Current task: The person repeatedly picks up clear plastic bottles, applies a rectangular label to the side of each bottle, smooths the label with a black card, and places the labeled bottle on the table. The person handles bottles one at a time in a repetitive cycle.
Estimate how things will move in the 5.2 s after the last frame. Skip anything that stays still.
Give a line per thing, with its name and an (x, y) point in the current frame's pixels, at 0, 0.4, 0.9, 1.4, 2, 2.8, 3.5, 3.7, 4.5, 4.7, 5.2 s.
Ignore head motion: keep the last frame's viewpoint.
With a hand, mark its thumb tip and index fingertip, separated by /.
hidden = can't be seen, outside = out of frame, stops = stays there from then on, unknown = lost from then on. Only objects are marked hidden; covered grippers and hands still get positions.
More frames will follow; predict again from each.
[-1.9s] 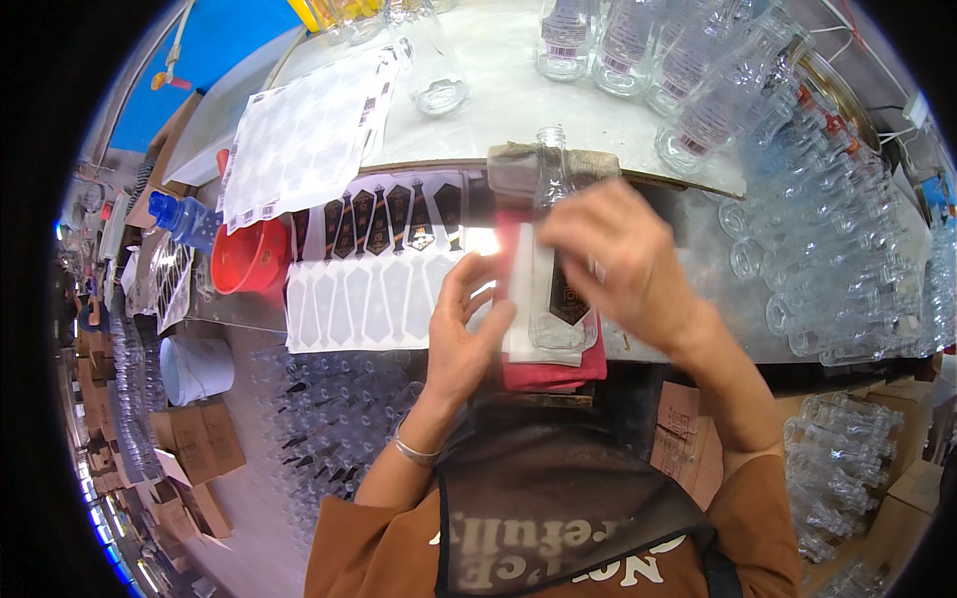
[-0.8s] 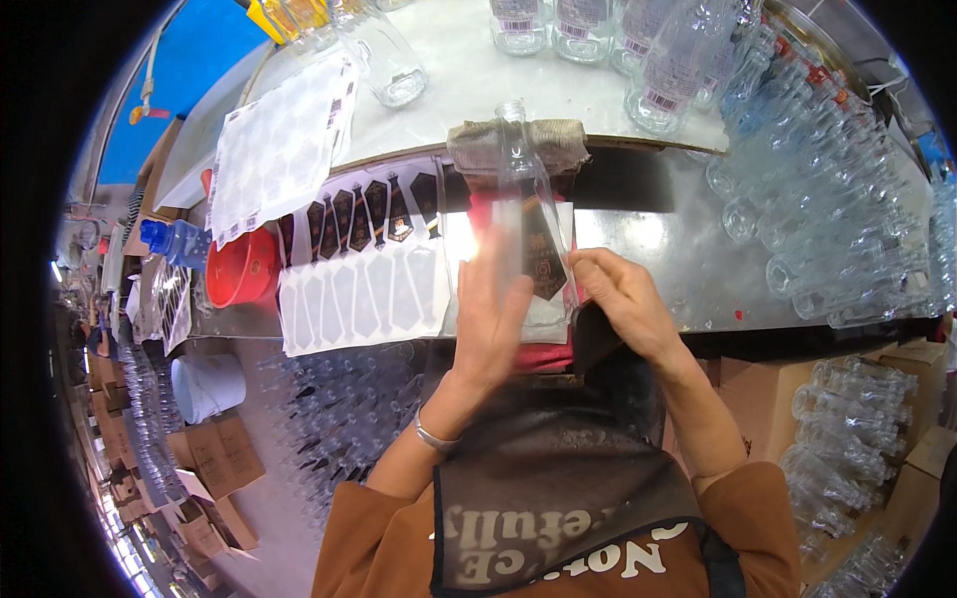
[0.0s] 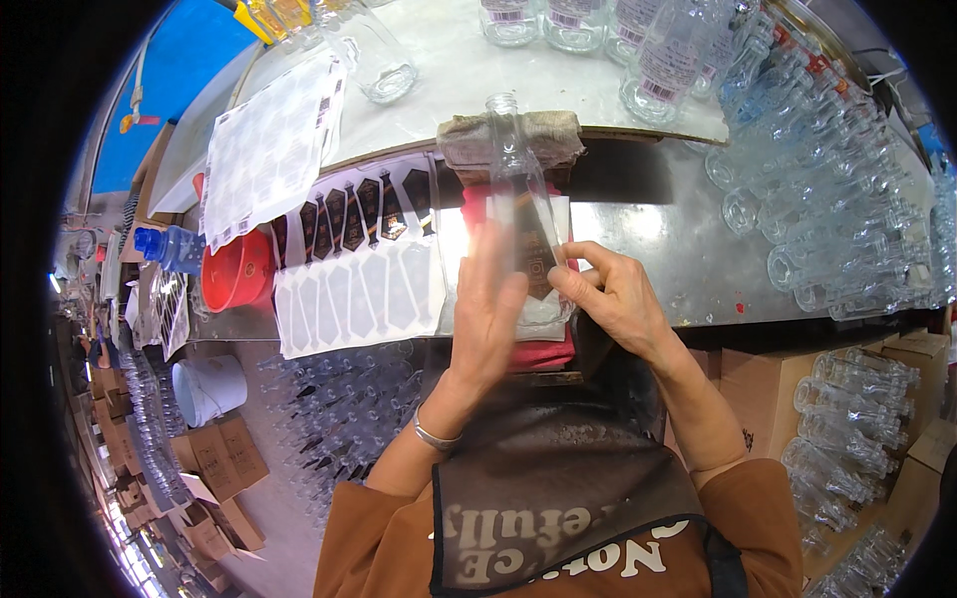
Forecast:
black squeegee card: (589, 338) (590, 247) (571, 208) (548, 165) (609, 189) (590, 274) (625, 204) (547, 158) (539, 287) (560, 203) (634, 312)
left hand: (518, 278)/(493, 227) (517, 277)/(492, 226) (543, 336)/(484, 246) (541, 337)/(477, 241) (517, 158)/(508, 189) (500, 177)/(516, 183) (464, 205)/(469, 187) (479, 265)/(459, 227) (540, 328)/(482, 234) (544, 323)/(486, 229) (561, 325)/(469, 213)
right hand: (552, 274)/(556, 257) (591, 242)/(579, 208) (584, 298)/(568, 280) (556, 157)/(550, 123) (622, 170)/(604, 147) (563, 206)/(526, 154) (631, 159)/(607, 152) (552, 153)/(534, 116) (577, 311)/(560, 295) (579, 206)/(564, 180) (616, 232)/(581, 271)

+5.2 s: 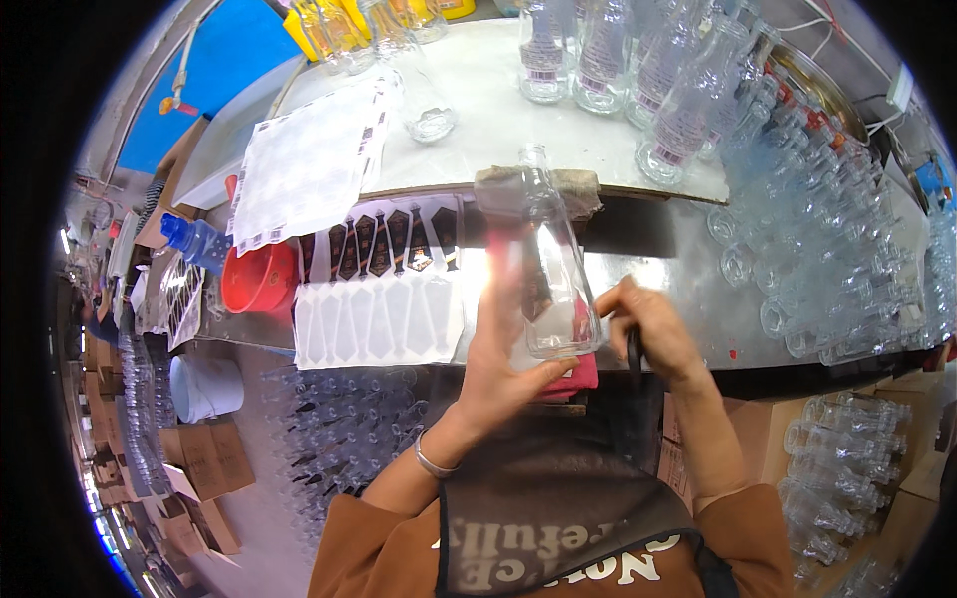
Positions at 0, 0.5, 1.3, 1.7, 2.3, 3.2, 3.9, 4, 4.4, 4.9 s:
black squeegee card: (634, 353) (626, 387) (614, 434) (613, 434) (617, 424) (613, 422) (614, 422) (616, 423) hidden hidden
white translucent cover sheet: (309, 161) (309, 161) (298, 162) (305, 161) (303, 160) (308, 143) (303, 152) (306, 147) (295, 128) (208, 138)
left hand: (568, 361)/(495, 255) (548, 361)/(515, 280) (346, 214)/(334, 196) (305, 181)/(306, 182) (335, 195)/(330, 200) (259, 156)/(270, 159) (329, 162)/(330, 169) (320, 154)/(320, 162) (244, 136)/(255, 145) (147, 132)/(156, 128)
right hand: (621, 281)/(588, 314) (579, 343)/(584, 306) (628, 391)/(626, 406) (621, 394)/(620, 408) (630, 387)/(628, 396) (621, 385)/(624, 392) (620, 384)/(625, 388) (623, 386)/(628, 389) (640, 370)/(644, 378) (629, 369)/(635, 376)

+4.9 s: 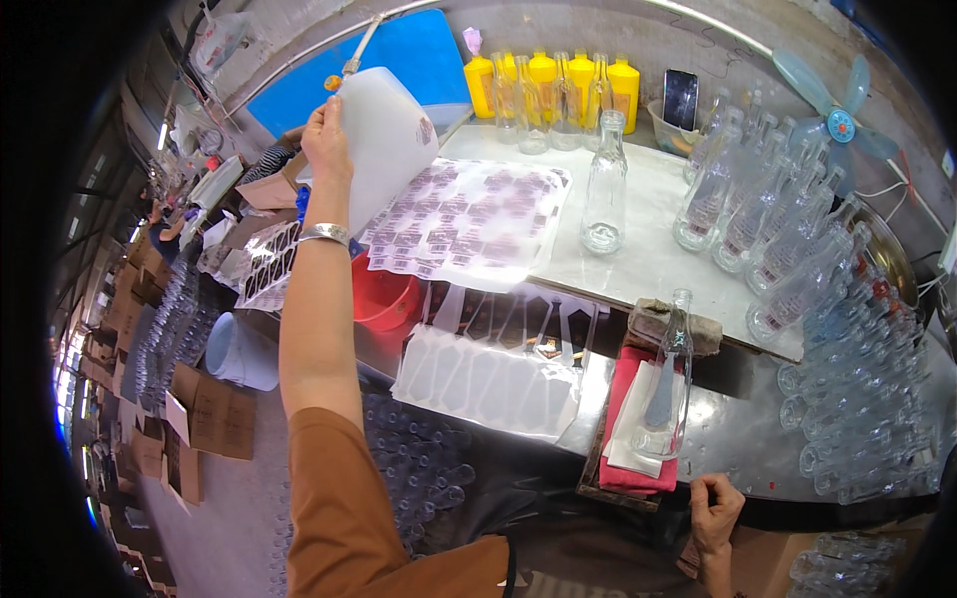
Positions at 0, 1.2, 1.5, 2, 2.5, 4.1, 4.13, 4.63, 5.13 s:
black squeegee card: hidden (767, 410) (825, 416) hidden (788, 451) (679, 464) (678, 465) (680, 474) (703, 421)
white translucent cover sheet: (383, 142) (711, 297) (800, 302) hidden hidden hidden hidden hidden hidden
clear barcode label: (426, 132) hidden hidden (601, 378) hidden (663, 402) stops
left hand: (331, 98)/(340, 100) (593, 311)/(605, 316) (552, 288)/(553, 289) (565, 367)/(577, 361) (650, 441)/(697, 411) (644, 413)/(663, 375) (644, 413)/(664, 375) (648, 416)/(660, 373) (653, 421)/(664, 376)
right hand: (696, 481)/(698, 487) (777, 326)/(752, 311) (853, 338)/(825, 319) unknown

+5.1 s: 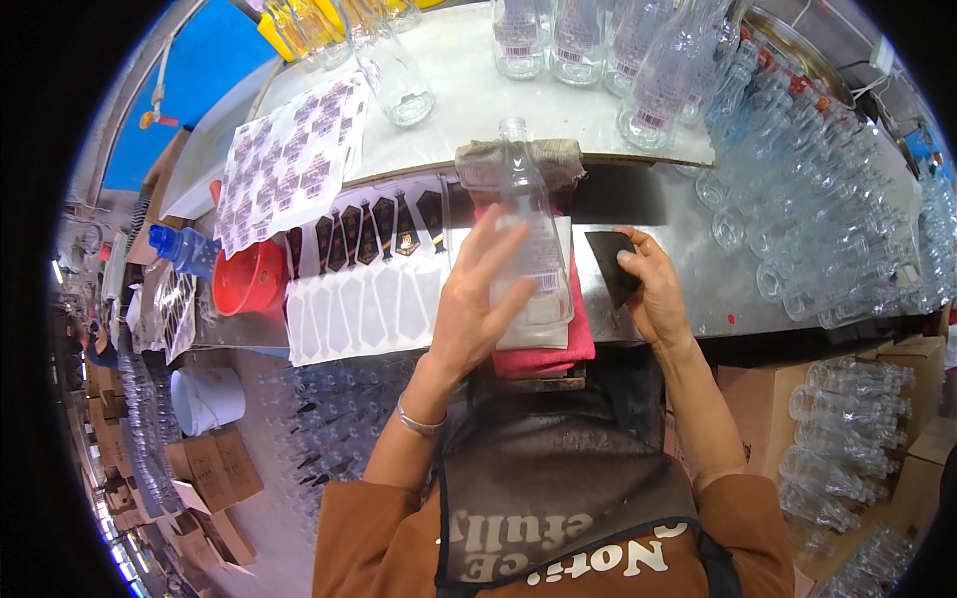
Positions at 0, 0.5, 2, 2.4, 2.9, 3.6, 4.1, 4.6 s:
clear glass bottle: (531, 236) (529, 237) (525, 237) (532, 240) (527, 239) outside outside outside
black squeegee card: (612, 265) (580, 200) (556, 311) (524, 196) (542, 269) (657, 290) (667, 287) (641, 290)
clear barcode label: (535, 257) (534, 256) (527, 259) (537, 257) (528, 259) outside hidden hidden
left hand: (534, 284)/(525, 226) (530, 284)/(522, 223) (534, 334)/(484, 241) (497, 289)/(448, 215) (531, 147)/(504, 119) unknown
right hand: (625, 247)/(614, 235) (587, 213)/(572, 178) (589, 321)/(573, 296) (545, 203)/(535, 177) (579, 278)/(568, 256) (671, 290)/(671, 278) (677, 287)/(677, 280) (651, 287)/(649, 277)

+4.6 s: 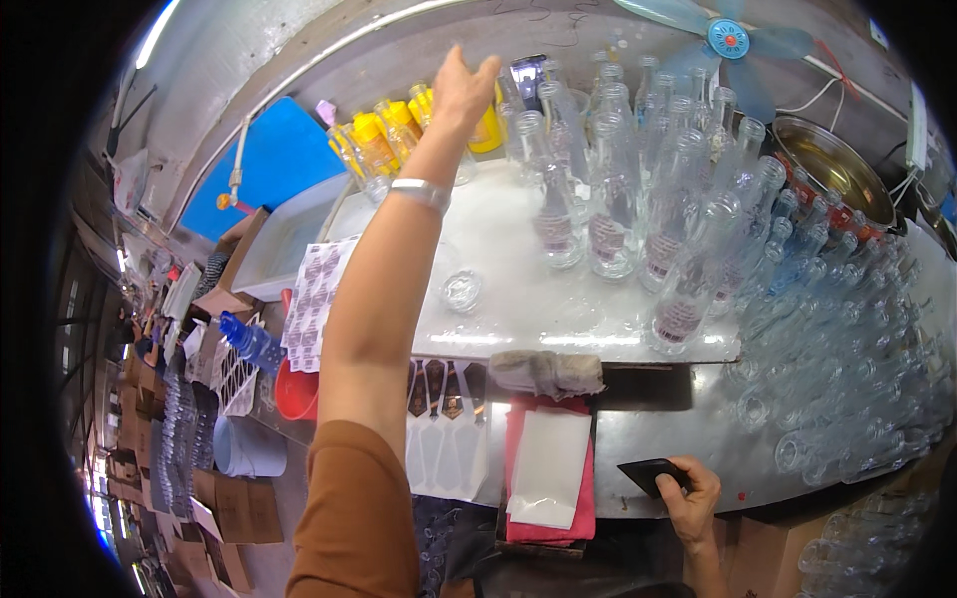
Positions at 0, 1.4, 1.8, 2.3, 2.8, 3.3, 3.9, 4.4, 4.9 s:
clear glass bottle: (450, 266) (558, 436) (549, 437) (557, 430) (557, 430) (557, 430) (557, 430) (552, 426) (554, 421)
black squeegee card: (652, 477) (596, 524) (585, 538) hidden hidden hidden (617, 517) (583, 515) (589, 519)
black tie-shaped label: hidden hidden hidden hidden (430, 438) (430, 471) (555, 457) (553, 455) (555, 448)
left hand: (500, 59)/(458, 47) (563, 513)/(544, 447) (552, 508)/(532, 447) (514, 479)/(479, 423) (454, 492)/(434, 455) (423, 468)/(433, 466) (553, 500)/(556, 488) (553, 451)/(556, 405) (552, 469)/(535, 401)
right hand: (662, 476)/(663, 465) (569, 476)/(582, 441) (572, 491)/(584, 457) (600, 492)/(612, 456) (614, 493)/(623, 467) (631, 493)/(636, 470) (608, 471)/(608, 449) (557, 469)/(582, 414) (566, 482)/(589, 422)

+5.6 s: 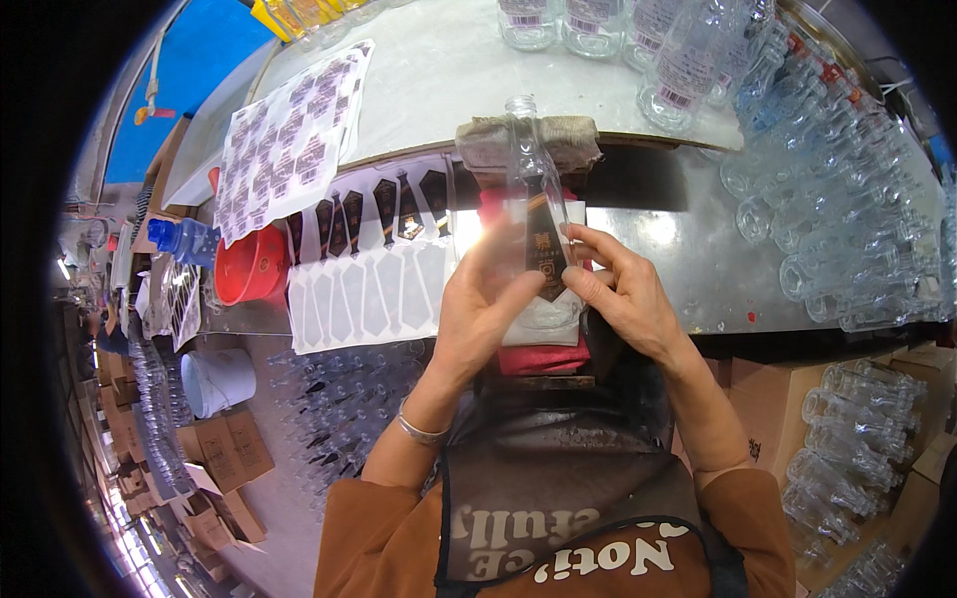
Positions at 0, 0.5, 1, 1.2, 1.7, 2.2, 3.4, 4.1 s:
black squeegee card: (603, 344) (596, 341) (619, 300) (621, 281) (583, 181) (561, 126) (594, 256) (594, 254)
left hand: (538, 278)/(510, 214) (533, 280)/(508, 214) (528, 242)/(509, 173) (539, 237)/(526, 173) (536, 238)/(517, 167) (540, 240)/(490, 152) (538, 203)/(521, 175) (522, 190)/(518, 181)
right hand: (566, 274)/(567, 229) (564, 279)/(567, 232) (593, 237)/(577, 227) (613, 226)/(590, 222) (591, 178)/(584, 144) (567, 130)/(549, 99) (543, 170)/(549, 200) (540, 175)/(545, 199)

